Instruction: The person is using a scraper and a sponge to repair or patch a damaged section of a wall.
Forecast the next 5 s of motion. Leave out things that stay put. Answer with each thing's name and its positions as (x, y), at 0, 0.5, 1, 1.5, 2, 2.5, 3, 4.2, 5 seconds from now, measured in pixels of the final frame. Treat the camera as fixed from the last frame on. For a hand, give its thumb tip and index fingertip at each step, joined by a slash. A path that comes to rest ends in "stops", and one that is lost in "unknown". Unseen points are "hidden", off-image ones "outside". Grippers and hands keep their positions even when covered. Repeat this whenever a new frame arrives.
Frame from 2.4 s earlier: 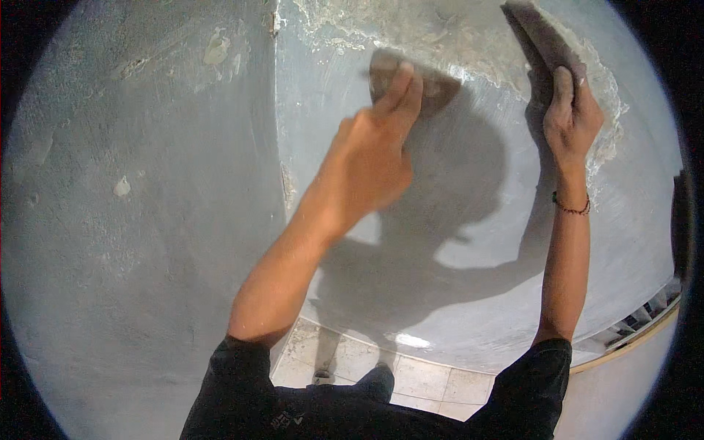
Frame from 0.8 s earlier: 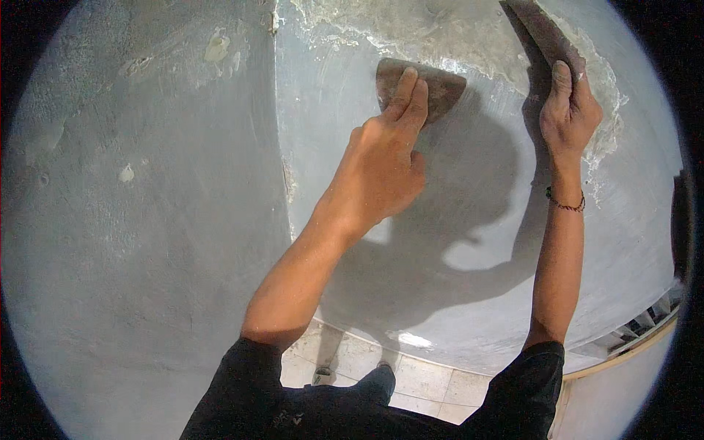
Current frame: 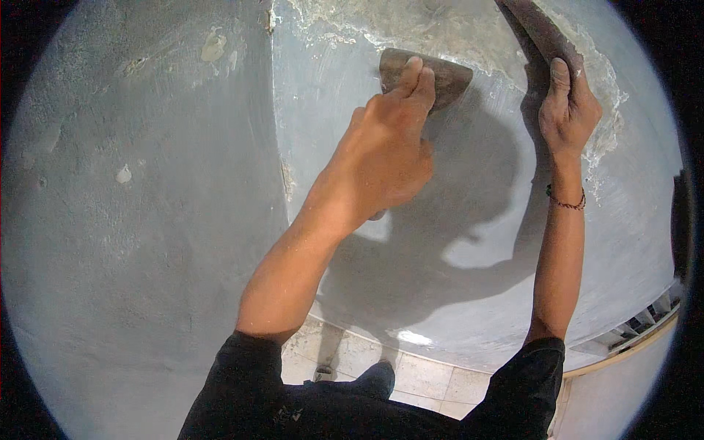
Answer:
metal scraper with wooden handle: (424, 80) (428, 75) (417, 79) (417, 91) (370, 294) (310, 326) (398, 363) (485, 381) (489, 400)
sandpaper sheet with white and blue backing: (546, 35) (546, 38) (561, 46) (562, 41) (518, 58) (417, 334) (473, 363) (480, 390) (462, 415)
left hand: (406, 136)/(426, 75) (431, 131)/(428, 68) (412, 134)/(422, 74) (403, 149)/(421, 85) (349, 335)/(373, 291) (303, 359)/(307, 319) (391, 392)/(396, 357) (471, 391)/(470, 387) (462, 419)/(461, 417)
right hand: (555, 60)/(558, 44) (550, 60)/(551, 41) (561, 67)/(563, 51) (566, 61)/(568, 44) (529, 83)/(533, 82) (426, 341)/(421, 333) (483, 370)/(475, 363) (466, 421)/(468, 408) (491, 411)/(455, 400)

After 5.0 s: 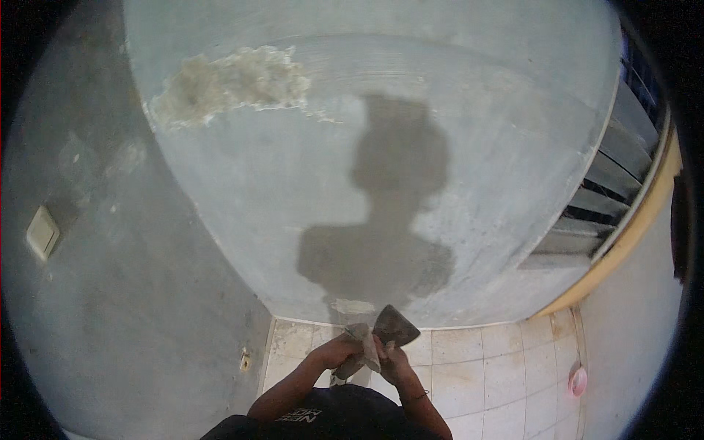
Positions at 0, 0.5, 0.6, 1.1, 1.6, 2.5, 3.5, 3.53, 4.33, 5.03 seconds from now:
metal scraper with wooden handle: (394, 329) (428, 308) (433, 309) (393, 310) (307, 213) (377, 221) (323, 188) (320, 184) (320, 171) (343, 177)
sandpaper sheet with white and blue backing: (363, 344) (311, 327) (283, 312) (222, 296) (179, 142) (173, 99) (180, 123) (183, 127) (166, 83) (225, 100)
left hand: (362, 347)/(366, 347) (318, 329)/(329, 320) (296, 319)/(305, 311) (218, 296)/(218, 290) (170, 143)/(162, 143) (193, 96)/(164, 98) (203, 123)/(174, 118) (205, 124)/(174, 118) (210, 97)/(168, 84) (250, 113)/(213, 83)
right hand: (392, 337)/(364, 336) (420, 309)/(409, 299) (422, 312)/(418, 306) (375, 326)/(376, 319) (294, 250)/(302, 214) (351, 245)/(374, 223) (305, 215)/(322, 202) (303, 212)/(319, 200) (305, 197)/(317, 189) (321, 202)/(337, 186)

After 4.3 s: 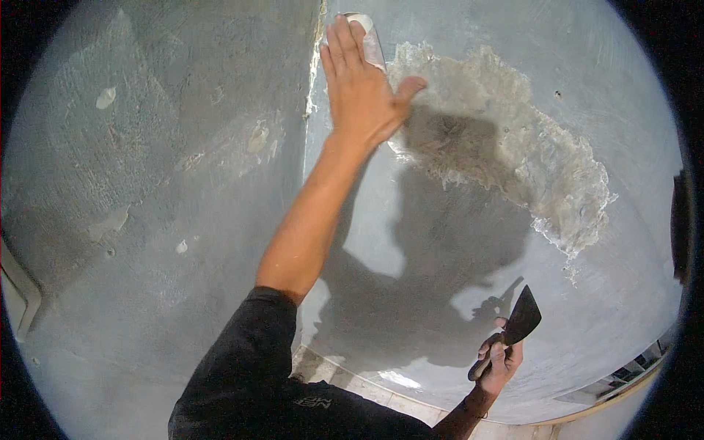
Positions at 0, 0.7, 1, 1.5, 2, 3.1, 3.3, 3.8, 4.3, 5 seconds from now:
metal scraper with wooden handle: (523, 316) (537, 329) (567, 278) (583, 263) (597, 244) (602, 249) (600, 249) (601, 239) (595, 250) (597, 245)
sandpaper sheet with white and blue backing: (363, 42) (474, 155) (519, 118) (567, 158) (565, 164) (561, 169) (563, 171) (561, 167) hidden hidden
left hand: (425, 117)/(373, 47) (493, 198)/(475, 117) (538, 209)/(533, 123) (574, 224)/(587, 161) (572, 221)/(579, 163) (570, 216)/(579, 168) stops
right hand: (501, 342)/(502, 326) (507, 348)/(521, 329) (534, 303)/(561, 284) (564, 281)/(587, 264) (578, 264)/(600, 247) (586, 267)/(603, 254) (583, 269)/(602, 256) (583, 265)/(601, 249) (580, 266)/(597, 252) (578, 267)/(597, 252)

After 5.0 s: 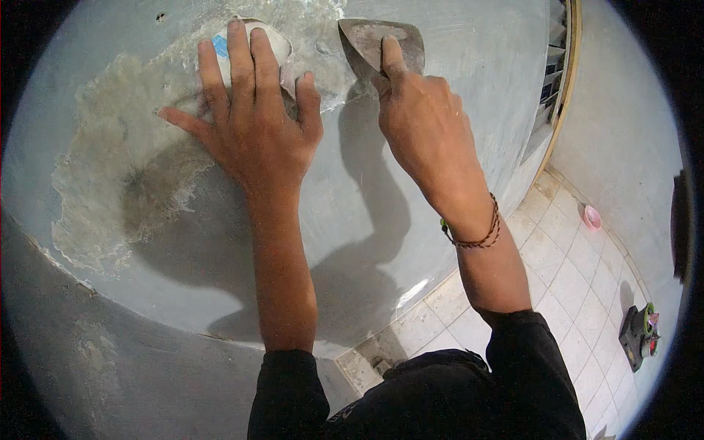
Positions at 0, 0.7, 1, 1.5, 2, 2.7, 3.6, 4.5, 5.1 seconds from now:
metal scraper with wooden handle: (385, 49) (388, 43) (391, 50) (380, 35) (390, 47) (388, 25) (384, 55) (381, 37) (366, 30)
right hand: (390, 89)/(395, 54) (400, 88)/(404, 48) (399, 89)/(401, 47) (392, 79)/(395, 39) (393, 82)/(398, 43) (398, 77)/(399, 35) (391, 71)/(394, 34) (391, 69)/(390, 26) (375, 57)/(370, 12)

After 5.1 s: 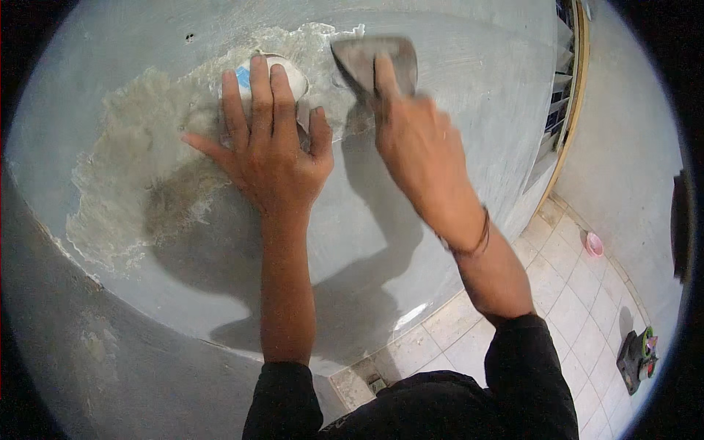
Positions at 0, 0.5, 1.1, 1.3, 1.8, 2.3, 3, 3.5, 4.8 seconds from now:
metal scraper with wooden handle: (378, 67) (376, 72) (430, 123) (449, 117) (471, 135) (426, 82) (392, 73) (397, 73) (389, 69)
sandpaper sheet with white and blue backing: (273, 85) (275, 89) (314, 21) (344, 48) (357, 61) (354, 113) (330, 102) (331, 99) (331, 105)
left hand: (317, 108)/(279, 69) (315, 113)/(285, 72) (355, 55)/(345, 13) (361, 71)/(359, 32) (379, 95)/(376, 61) (361, 150)/(359, 110) (348, 138)/(336, 101) (347, 137)/(341, 99) (342, 134)/(341, 99)
right hand: (385, 94)/(383, 50) (395, 104)/(391, 70) (425, 159)/(436, 118) (444, 148)/(454, 112) (465, 167)/(475, 134) (423, 116)/(433, 80) (391, 106)/(400, 81) (408, 113)/(408, 83) (397, 97)/(400, 67)

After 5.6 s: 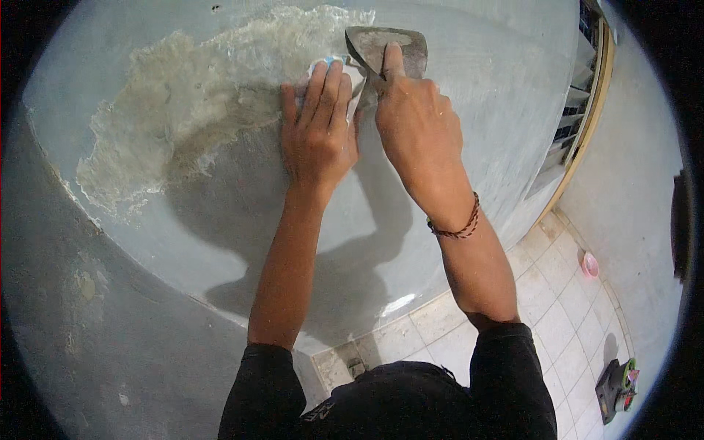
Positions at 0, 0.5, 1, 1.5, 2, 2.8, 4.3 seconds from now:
metal scraper with wooden handle: (388, 55) (393, 63) (399, 103) (359, 45) (355, 45) (352, 42) (414, 50)
sandpaper sheet with white and blue backing: (340, 81) (334, 77) (339, 77) (330, 82) (324, 81) (323, 76) (342, 79)
right hand: (396, 81)/(401, 47) (400, 94)/(407, 59) (401, 144)/(407, 106) (355, 75)/(370, 49) (350, 72)/(368, 41) (346, 71)/(366, 35) (411, 84)/(423, 54)

